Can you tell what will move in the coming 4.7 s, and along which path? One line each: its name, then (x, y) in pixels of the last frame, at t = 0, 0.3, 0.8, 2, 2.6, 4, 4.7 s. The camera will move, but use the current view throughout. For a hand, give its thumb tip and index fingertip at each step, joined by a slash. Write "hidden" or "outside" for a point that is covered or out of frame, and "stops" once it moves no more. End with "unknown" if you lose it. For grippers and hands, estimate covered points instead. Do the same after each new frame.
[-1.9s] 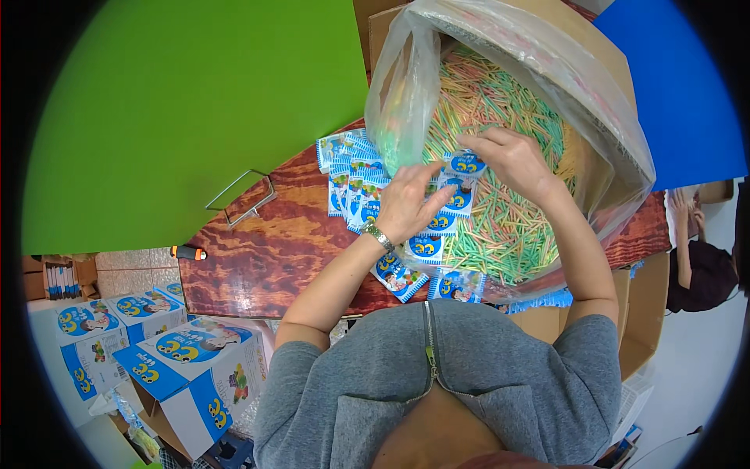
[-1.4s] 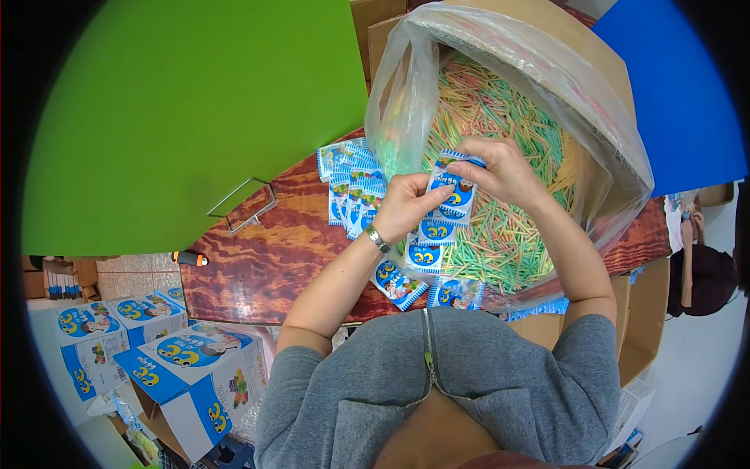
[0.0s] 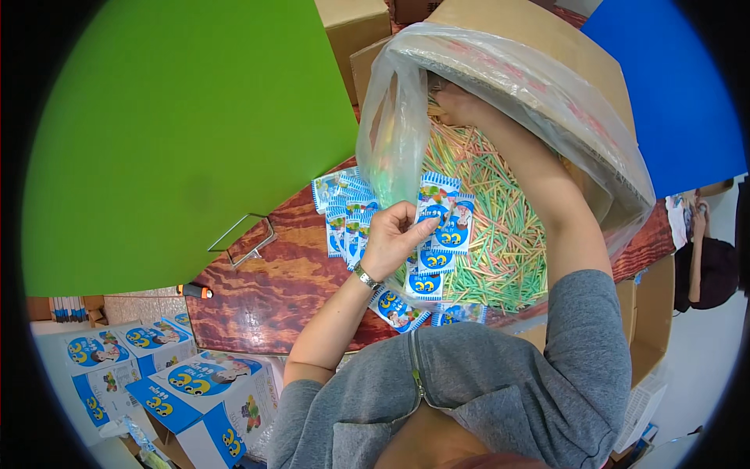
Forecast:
blue and white candy packet: (436, 203) (437, 204) (432, 192) (423, 191) (417, 200) (385, 220) hidden
blue and white candy packet: (456, 224) (456, 224) (456, 224) (456, 224) (456, 224) (456, 224) (442, 233)
bunch of pastel candy sticks: hidden hidden (457, 101) (460, 167) (447, 190) hidden hidden
left hand: (429, 225)/(425, 223) (431, 225)/(427, 224) (434, 212)/(430, 212) (420, 206)/(407, 206) (408, 210)/(403, 207) (371, 235)/(378, 229) (416, 244)/(400, 219)
right hand: (443, 118)/(443, 100) (442, 119)/(439, 103) (453, 109)/(459, 103) (466, 185)/(450, 159) (454, 208)/(421, 161) (396, 206)/(365, 192) (445, 222)/(442, 209)

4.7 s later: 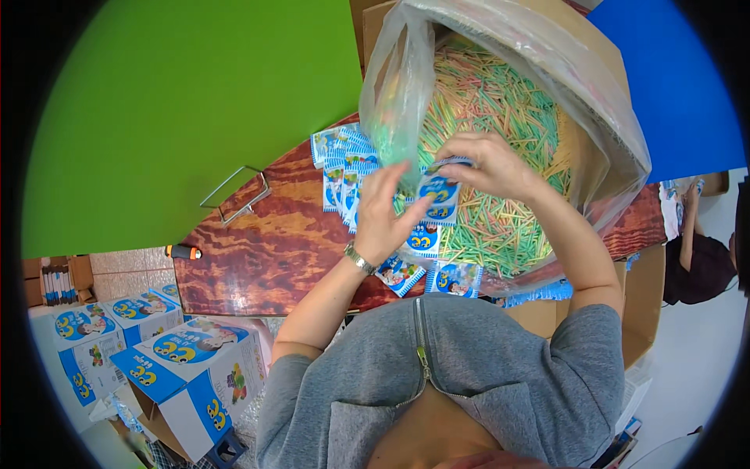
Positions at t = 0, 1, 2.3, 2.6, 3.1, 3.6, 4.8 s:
blue and white candy packet: (442, 185) (429, 150) (447, 150) (445, 152) (466, 155) (433, 152) (434, 162)
bunch of pastel candy sticks: hidden hidden (530, 102) (504, 128) (477, 120) (468, 124) (459, 149)
left hand: (415, 195)/(401, 169) (429, 164)/(422, 169) (445, 169)/(441, 171) (444, 170)/(437, 175) (461, 169)/(464, 173) (429, 166)/(415, 165) (432, 174)/(426, 161)
right hand: (446, 173)/(444, 160) (459, 78)/(460, 58) (528, 74)/(514, 69) (503, 103)/(484, 101) (472, 128)/(455, 124) (471, 142)/(449, 104) (470, 170)/(438, 122)

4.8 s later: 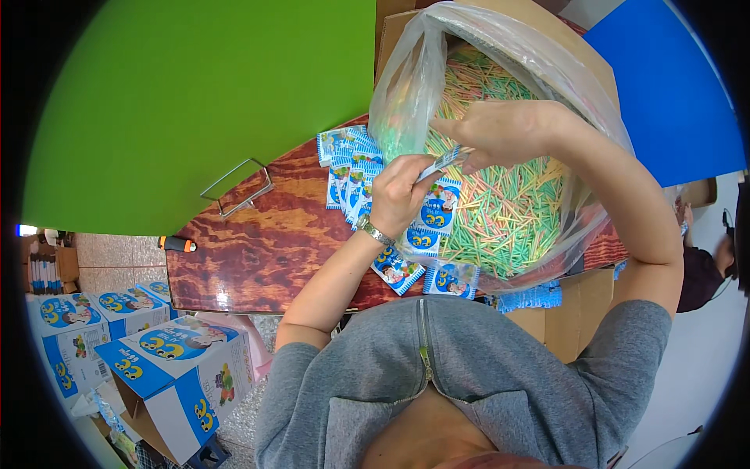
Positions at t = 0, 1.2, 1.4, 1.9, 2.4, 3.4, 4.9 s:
blue and white candy packet: (438, 164) (369, 207) hidden hidden hidden hidden hidden
blue and white candy packet: (437, 206) (442, 198) (429, 203) (430, 178) (405, 184) (404, 199) (461, 120)
left hand: (436, 175)/(433, 163) (375, 207)/(355, 178) (400, 197)/(386, 168) (427, 189)/(418, 189) (411, 187)/(409, 186) (409, 199)/(404, 202) (457, 116)/(465, 111)
right hand: (474, 170)/(445, 126) (454, 183)/(454, 174) (441, 185)/(442, 176) (442, 171)/(438, 161) (414, 65)/(416, 65) (399, 56)/(403, 60) (474, 162)/(466, 175)

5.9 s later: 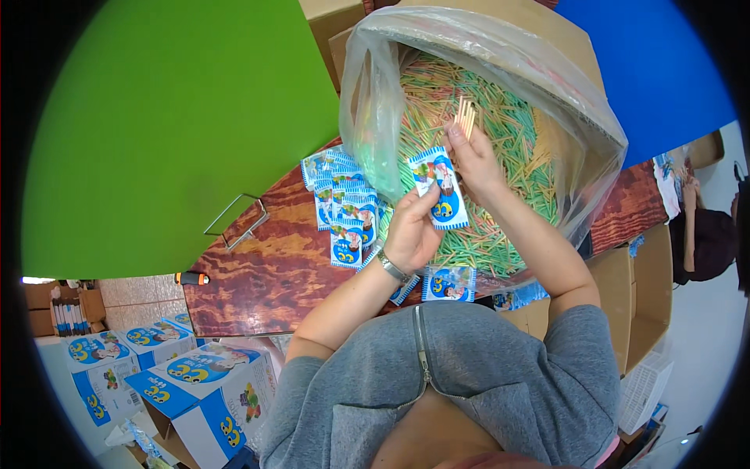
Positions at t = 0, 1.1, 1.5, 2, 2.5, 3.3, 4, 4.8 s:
blue and white candy packet: (438, 188) (404, 168) (403, 169) (403, 178) (403, 164) (344, 244) hidden hidden
bunch of pastel candy sticks: (465, 120) (460, 146) (427, 150) (424, 165) (409, 139) hidden hidden hidden
left hand: (430, 184)/(442, 169) (407, 180)/(400, 172) (409, 186)/(390, 168) (407, 182)/(393, 163) (412, 178)/(397, 162) (350, 255)/(322, 230) (361, 240)/(334, 212) (364, 249)/(326, 214)
right hand: (453, 127)/(441, 136) (450, 160)/(446, 159) (428, 170)/(409, 134) (437, 184)/(417, 148) (415, 162)/(374, 112) (356, 229)/(349, 212) (360, 184)/(349, 163) (342, 217)/(335, 203)

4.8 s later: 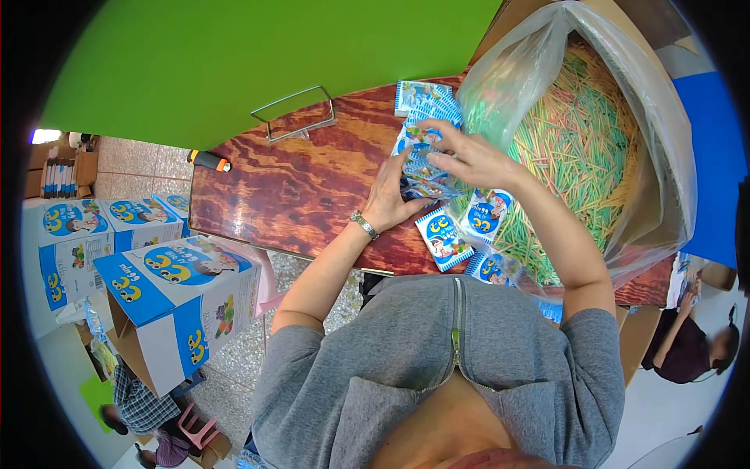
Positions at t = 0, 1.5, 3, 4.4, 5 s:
stack of blue candy packets: (428, 162) (392, 178) (391, 174) (393, 184) (502, 258)
left hand: (428, 201)/(407, 148) (414, 214)/(377, 159) (411, 210)/(396, 178) (408, 213)/(343, 148) (473, 282)/(520, 197)
right hand: (436, 161)/(430, 142) (396, 190)/(418, 142) (391, 148)/(381, 134) (408, 198)/(398, 135) (477, 295)/(537, 232)

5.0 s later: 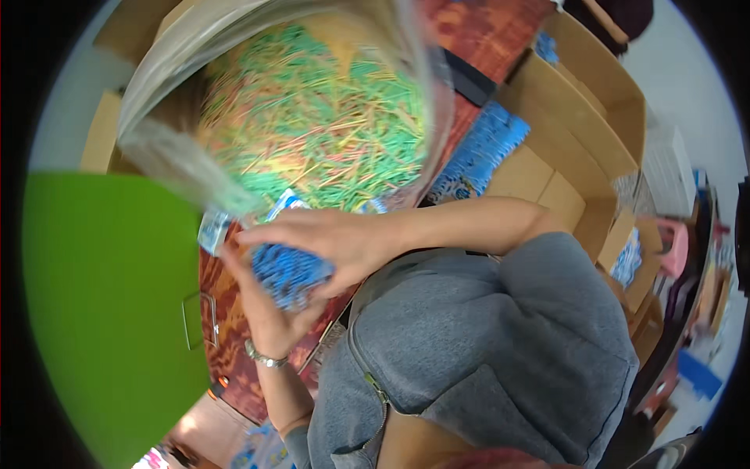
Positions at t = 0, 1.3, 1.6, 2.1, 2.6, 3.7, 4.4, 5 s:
blue and white candy packet: (287, 206) (287, 206) (287, 206) (287, 206) (287, 206) (293, 197) (269, 177) (245, 175)
stack of blue candy packets: (288, 270) (440, 193) (447, 195) (441, 198) hidden hidden hidden hidden
left hand: (324, 291)/(223, 250) (427, 227)/(409, 179) (422, 230)/(410, 181) (423, 230)/(407, 182) (291, 225)/(267, 201) (266, 185)/(256, 173) (271, 179)/(285, 178) (263, 185)/(262, 189)
right hand: (318, 306)/(247, 247) (443, 213)/(457, 184) (449, 219)/(476, 189) (445, 216)/(473, 203) (505, 148)/(507, 138) (310, 158)/(305, 153) (263, 163)/(272, 149) (247, 167)/(235, 164)

